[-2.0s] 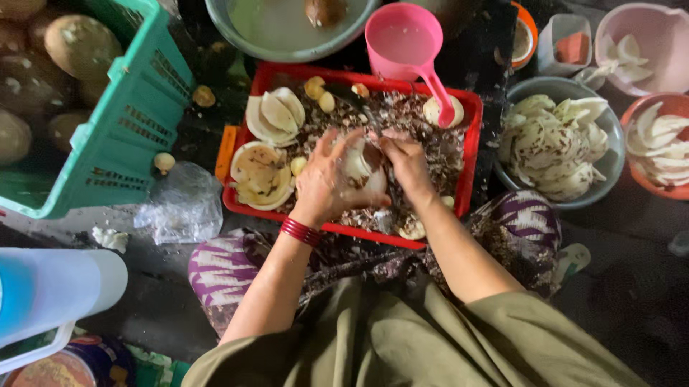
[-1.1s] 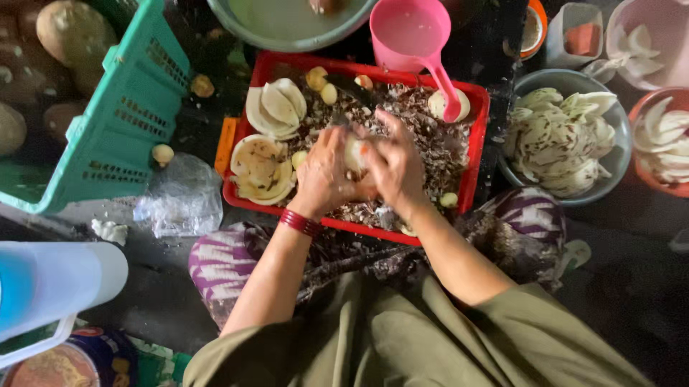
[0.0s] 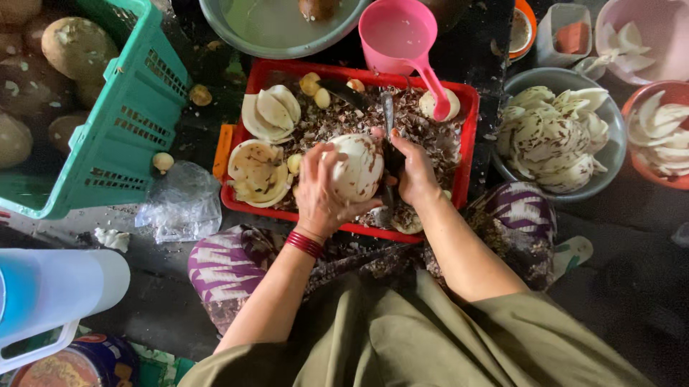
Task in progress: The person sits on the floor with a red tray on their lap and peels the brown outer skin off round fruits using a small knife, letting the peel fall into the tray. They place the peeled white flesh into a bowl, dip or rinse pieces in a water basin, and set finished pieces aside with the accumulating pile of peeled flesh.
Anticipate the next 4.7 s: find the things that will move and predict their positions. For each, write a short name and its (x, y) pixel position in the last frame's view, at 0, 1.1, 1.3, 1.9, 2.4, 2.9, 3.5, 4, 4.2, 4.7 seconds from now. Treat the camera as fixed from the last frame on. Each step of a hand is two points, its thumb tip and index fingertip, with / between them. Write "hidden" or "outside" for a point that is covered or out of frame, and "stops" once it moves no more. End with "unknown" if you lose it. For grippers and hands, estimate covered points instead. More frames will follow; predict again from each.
small dark-handled peeling knife: (389, 120) (376, 122) (370, 117) (372, 119) (360, 142) (367, 124) (365, 131) hidden hidden hidden
left hand: (375, 201)/(341, 148) (368, 197)/(318, 155) (369, 189)/(333, 134) (368, 190)/(335, 124) (378, 177)/(350, 131) (376, 186)/(328, 126) (373, 191)/(340, 134) (370, 179)/(346, 130) (371, 189)/(347, 132) (369, 187)/(347, 136)
right hand: (392, 133)/(375, 129) (385, 142)/(374, 141) (382, 131)/(372, 130) (369, 143)/(362, 138) (359, 154)/(360, 142) (370, 150)/(366, 140) (373, 147)/(367, 148) (362, 145)/(360, 141) (359, 143)/(359, 136) (355, 154)/(354, 145)

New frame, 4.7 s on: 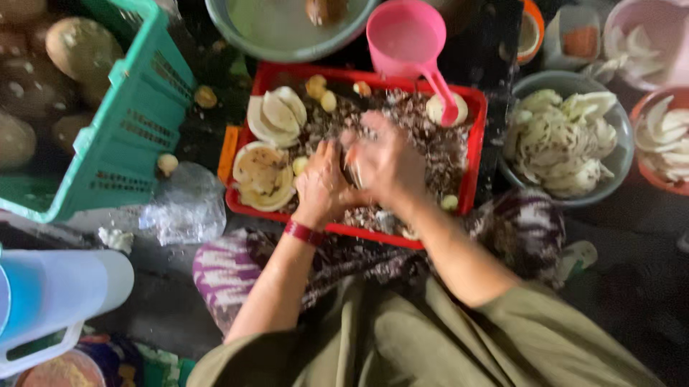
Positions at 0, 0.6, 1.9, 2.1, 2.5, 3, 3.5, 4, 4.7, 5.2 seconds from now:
small dark-handled peeling knife: hidden (337, 163) (356, 136) (334, 157) (380, 123) (372, 126) (354, 135) (372, 134) (375, 133) (370, 136)
left hand: (373, 190)/(352, 138) (375, 183)/(350, 126) (374, 182)/(346, 135) (371, 182)/(341, 133) (384, 192)/(344, 142) (381, 205)/(343, 128) (377, 199)/(351, 138) (360, 212)/(356, 140) (367, 196)/(328, 131) (383, 195)/(348, 133)
right hand: (359, 156)/(359, 147) (368, 159)/(367, 150) (364, 147)/(360, 139) (360, 152)/(362, 138) (388, 142)/(379, 141) (383, 145)/(376, 141) (366, 160)/(367, 148) (397, 131)/(384, 126) (387, 148)/(378, 148) (382, 151)/(377, 150)

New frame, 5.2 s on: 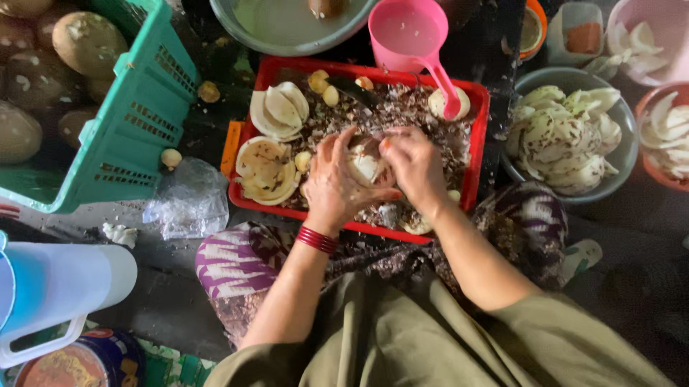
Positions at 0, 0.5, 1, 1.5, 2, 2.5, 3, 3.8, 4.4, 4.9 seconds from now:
partly peeled round coconut: (365, 167) (358, 174) (366, 171) (357, 178) (360, 172) (363, 170) (364, 172) (362, 167) stops
small dark-handled peeling knife: (374, 134) (357, 139) (372, 135) (348, 150) (373, 137) (374, 139) (379, 134) (375, 139) (375, 124) (375, 117)
left hand: (386, 193)/(351, 130) (378, 176)/(355, 129) (382, 190)/(354, 133) (377, 178)/(349, 135) (386, 194)/(343, 141) (385, 190)/(338, 136) (367, 205)/(369, 144) (383, 181)/(360, 131) (380, 196)/(371, 133) (379, 185)/(362, 133)
right hand: (386, 149)/(381, 148) (373, 149)/(374, 138) (373, 146)/(370, 145) (374, 152)/(373, 148) (372, 153)/(368, 149) (384, 140)/(373, 140) (384, 136)/(378, 135) (378, 151)/(379, 145) (382, 136)/(372, 139) (378, 145)/(372, 146)

